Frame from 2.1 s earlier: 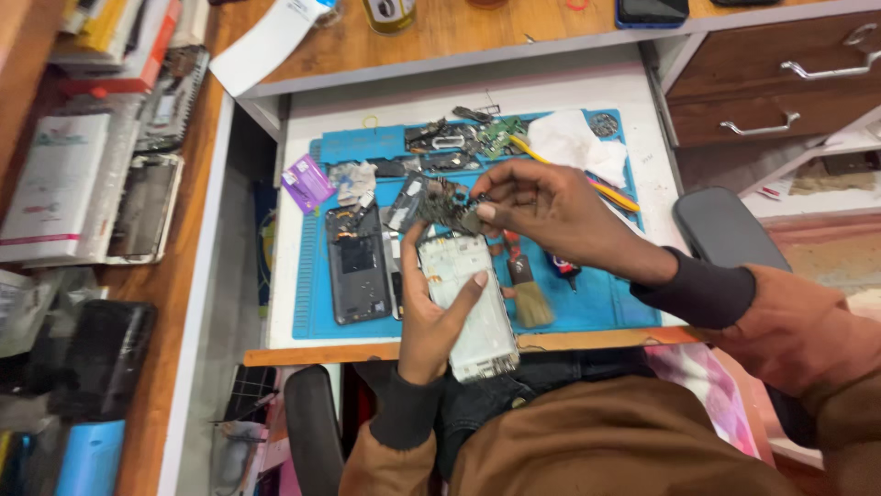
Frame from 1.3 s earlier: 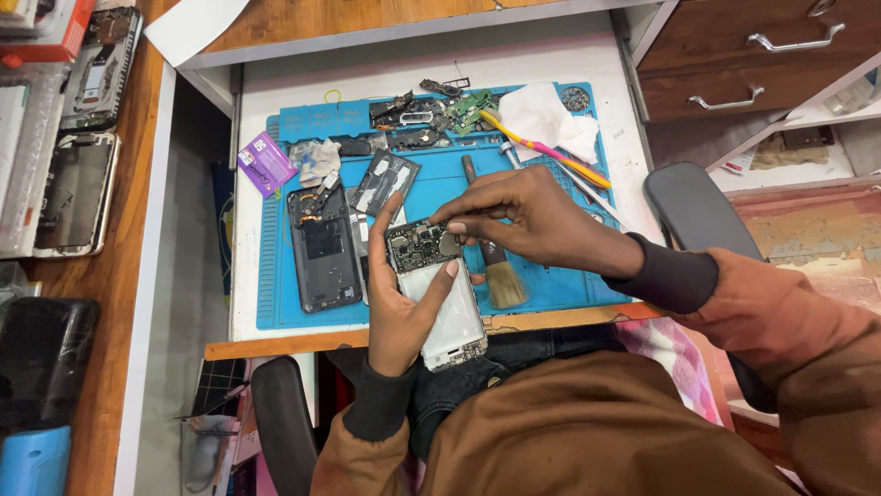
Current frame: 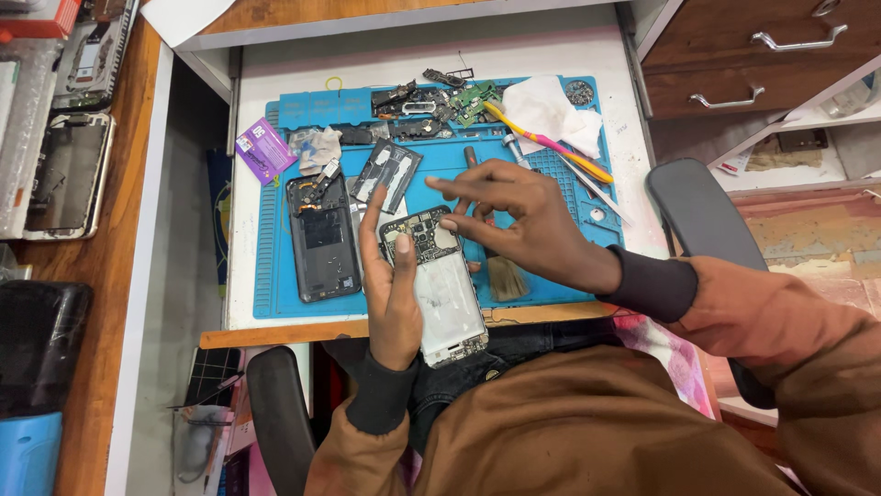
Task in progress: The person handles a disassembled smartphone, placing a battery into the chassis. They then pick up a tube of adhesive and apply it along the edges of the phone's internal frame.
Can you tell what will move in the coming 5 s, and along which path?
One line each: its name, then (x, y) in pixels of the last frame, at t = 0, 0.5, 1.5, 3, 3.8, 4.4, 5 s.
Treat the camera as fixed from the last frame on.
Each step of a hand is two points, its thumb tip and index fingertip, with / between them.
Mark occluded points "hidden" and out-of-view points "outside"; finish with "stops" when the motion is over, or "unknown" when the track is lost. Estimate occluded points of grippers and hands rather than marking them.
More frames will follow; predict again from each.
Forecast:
smartphone chassis: (434, 287) (433, 285) (353, 276) (372, 273) (383, 269) (385, 268) (400, 270)
phone motherboard: (420, 237) (420, 238) (317, 227) (335, 233) (344, 236) (348, 236) (363, 232)
black phone battery: (387, 174) (387, 174) (387, 174) (435, 230) (441, 238) (402, 281) (413, 283)
left hand: (399, 235)/(383, 187) (397, 240)/(419, 225) (275, 238)/(296, 194) (297, 258)/(305, 207) (308, 260)/(317, 208) (356, 270)/(328, 208) (401, 276)/(352, 210)
right hand: (451, 226)/(433, 190) (452, 223)/(435, 212) (446, 198)/(441, 196) (440, 214)/(418, 190) (457, 233)/(435, 224) (429, 281)/(422, 254) (433, 281)/(411, 238)

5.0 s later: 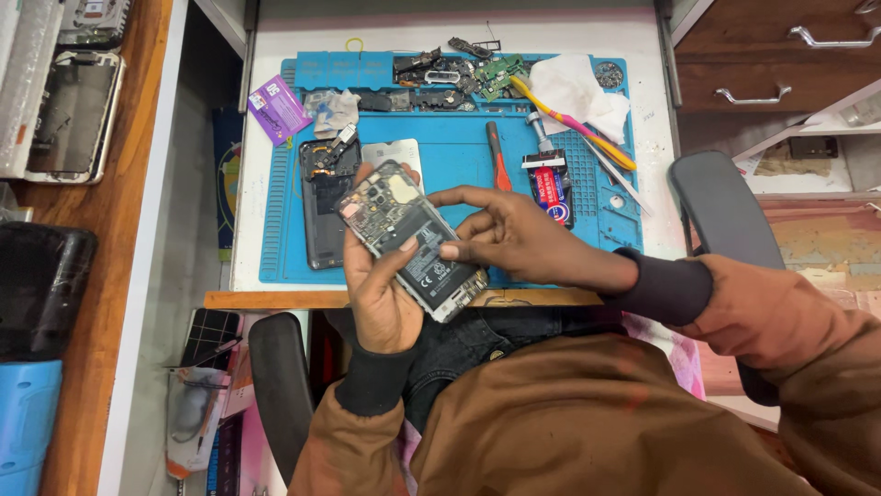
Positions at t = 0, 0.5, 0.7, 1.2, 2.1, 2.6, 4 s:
smartphone chassis: (413, 241) (426, 211) (429, 214) (419, 203) (418, 213) (430, 228) (419, 192)
phone motherboard: (379, 198) (399, 163) (405, 169) (399, 163) (406, 178) (426, 208) (404, 155)
black phone battery: (427, 255) (437, 227) (442, 232) (431, 227) (427, 234) (437, 244) (432, 214)
left hand: (415, 247)/(368, 175) (428, 236)/(424, 206) (438, 242)/(433, 215) (408, 230)/(397, 211) (410, 237)/(393, 219) (412, 244)/(401, 227) (434, 239)/(413, 225)
right hand: (448, 254)/(426, 209) (464, 228)/(446, 205) (465, 232)/(456, 210) (458, 248)/(438, 208) (443, 228)/(461, 229) (452, 231)/(454, 219) (461, 243)/(442, 200)

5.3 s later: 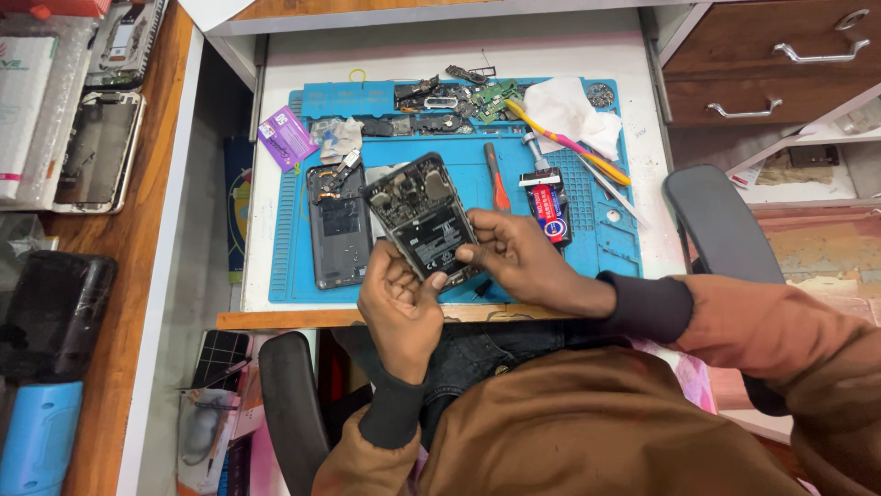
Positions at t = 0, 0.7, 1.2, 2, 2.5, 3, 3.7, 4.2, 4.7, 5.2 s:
smartphone chassis: (424, 223) (428, 224) (439, 233) (438, 240) (438, 240) (436, 235) (444, 237) (431, 232) (389, 231) (379, 298)
phone motherboard: (409, 189) (411, 191) (428, 201) (422, 217) (421, 215) (420, 206) (433, 209) (411, 203) (342, 210) hidden
black phone battery: (435, 241) (440, 243) (452, 258) (451, 263) (452, 264) (449, 257) (457, 262) (450, 259) (407, 240) hidden
left hand: (443, 273)/(419, 253) (430, 253)/(426, 262) (438, 253)/(429, 259) (435, 250)/(425, 238) (432, 249)/(426, 241) (418, 250)/(415, 236) (431, 250)/(427, 241) (419, 248)/(412, 234) (370, 257)/(367, 247) (356, 305)/(351, 283)
right hand: (458, 255)/(447, 245) (457, 242)/(443, 241) (463, 235)/(442, 230) (459, 238)/(444, 239) (459, 237)/(447, 245) (452, 232)/(439, 215) (451, 239)/(444, 207) (453, 235)/(440, 205) (447, 243)/(429, 237) (445, 277)/(440, 312)

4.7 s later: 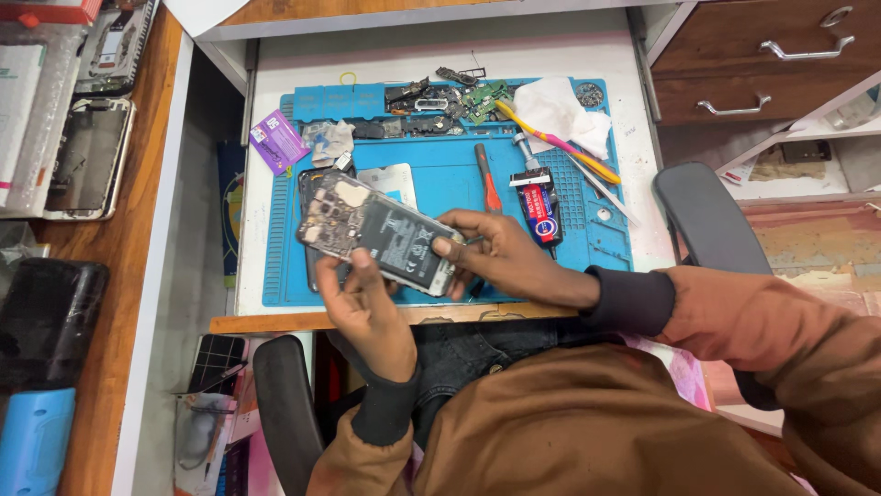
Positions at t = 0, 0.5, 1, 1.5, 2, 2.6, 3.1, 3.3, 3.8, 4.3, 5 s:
smartphone chassis: (381, 234) (371, 302) (365, 284) (389, 281) (416, 300) (416, 296) (415, 294) (412, 293) (406, 291) (410, 284) (418, 294)
red and blue adhesive tube: (537, 208) (537, 208) (528, 210) (530, 172) (480, 229) (463, 266) (450, 259) (450, 252) (468, 172) (437, 145) (426, 235)
left hand: (362, 261)/(359, 250) (348, 309)/(343, 287) (308, 262)/(360, 232) (295, 259)/(382, 230) (327, 264)/(429, 221) (327, 263)/(413, 228) (328, 257)/(417, 223) (323, 260)/(407, 221) (313, 259)/(374, 204) (321, 254)/(381, 201) (391, 251)/(385, 201)
right hand: (439, 245)/(422, 239) (437, 279)/(433, 314) (522, 193)/(506, 174) (532, 136)/(532, 133) (470, 206)/(445, 197) (463, 236)/(427, 232) (465, 241)/(436, 230) (469, 245)/(440, 236) (483, 165)/(455, 143) (448, 154)/(426, 120) (428, 251)/(428, 216)

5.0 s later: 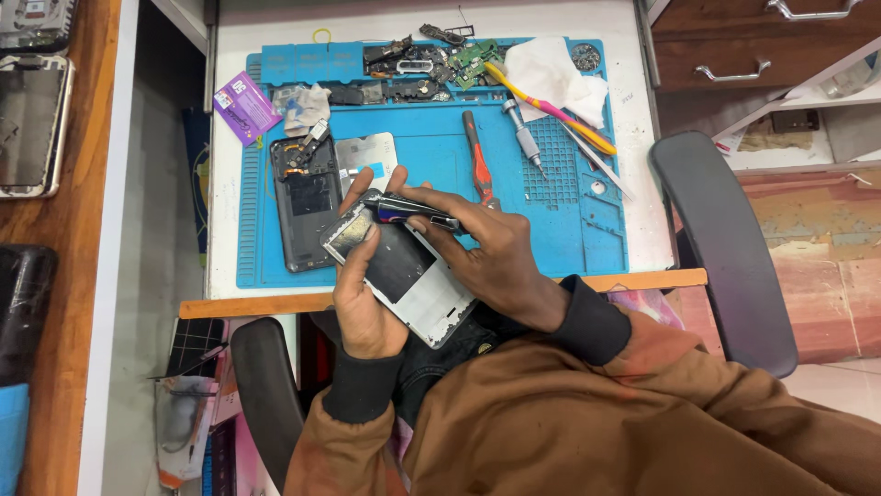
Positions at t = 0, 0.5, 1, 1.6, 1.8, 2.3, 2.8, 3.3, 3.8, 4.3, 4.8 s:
smartphone chassis: (402, 274) (402, 275) (400, 274) (350, 282) (343, 280) (355, 252) (367, 224) (340, 227) (364, 233) (356, 255) (336, 234)
red and blue adhesive tube: (410, 212) (410, 212) (436, 210) (434, 231) (439, 229) (469, 219) (476, 203) (475, 210) (462, 231) (457, 239) (461, 221)
left hand: (373, 229)/(365, 174) (378, 232)/(368, 176) (363, 232)/(321, 193) (370, 241)/(365, 227) (373, 242)/(366, 226) (399, 236)/(403, 212) (408, 202)/(404, 178) (414, 212)/(400, 193) (421, 223)/(425, 203) (415, 221)/(414, 205) (396, 217)/(394, 197)
right hand: (412, 229)/(413, 192) (414, 233)/(410, 194) (434, 213)/(424, 190) (445, 221)/(422, 213) (447, 221)/(426, 213) (478, 211)/(455, 204) (486, 203)/(465, 186) (491, 198)/(462, 196) (485, 211)/(458, 225) (483, 220)/(455, 235) (482, 201)/(457, 218)

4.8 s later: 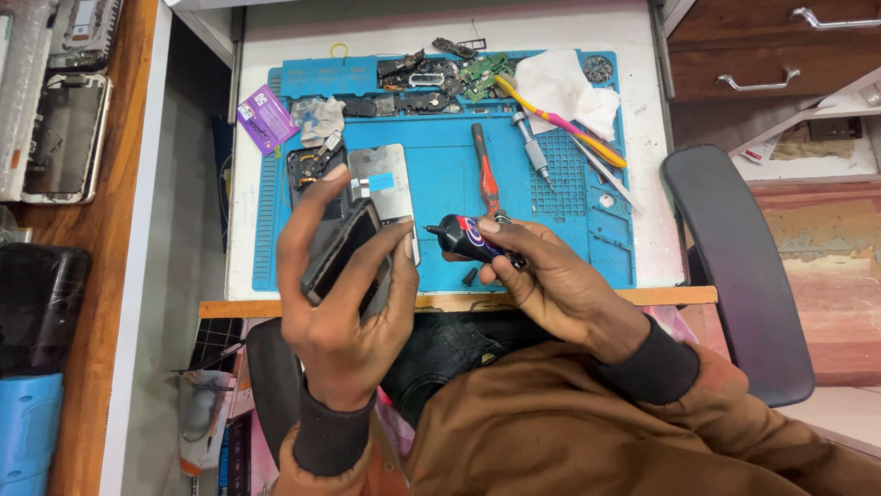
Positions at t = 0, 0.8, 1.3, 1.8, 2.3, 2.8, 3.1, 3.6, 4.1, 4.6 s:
smartphone chassis: (347, 256) (403, 275) (383, 274) (321, 244) (450, 217) (709, 283) (512, 264) (385, 276) (399, 287) (401, 285)
red and blue adhesive tube: (474, 240) (481, 238) (467, 246) (474, 239) (480, 223) (485, 210) (458, 200) (460, 185) (429, 219) (410, 235)
left hand: (406, 239)/(404, 221) (408, 276)/(440, 207) (404, 259)/(404, 217) (361, 248)/(363, 228) (515, 227)/(501, 209) (706, 336)/(706, 330) (578, 294)/(573, 281) (367, 231)/(285, 194) (387, 243)/(355, 189) (392, 242)/(364, 190)
right hand: (494, 220)/(469, 236) (494, 222)/(470, 232) (484, 232)/(457, 239) (490, 226)/(468, 233) (499, 200)/(479, 208) (498, 193)/(476, 202) (524, 239)/(493, 214) (468, 189)/(446, 165) (424, 231)/(419, 190) (411, 251)/(404, 211)

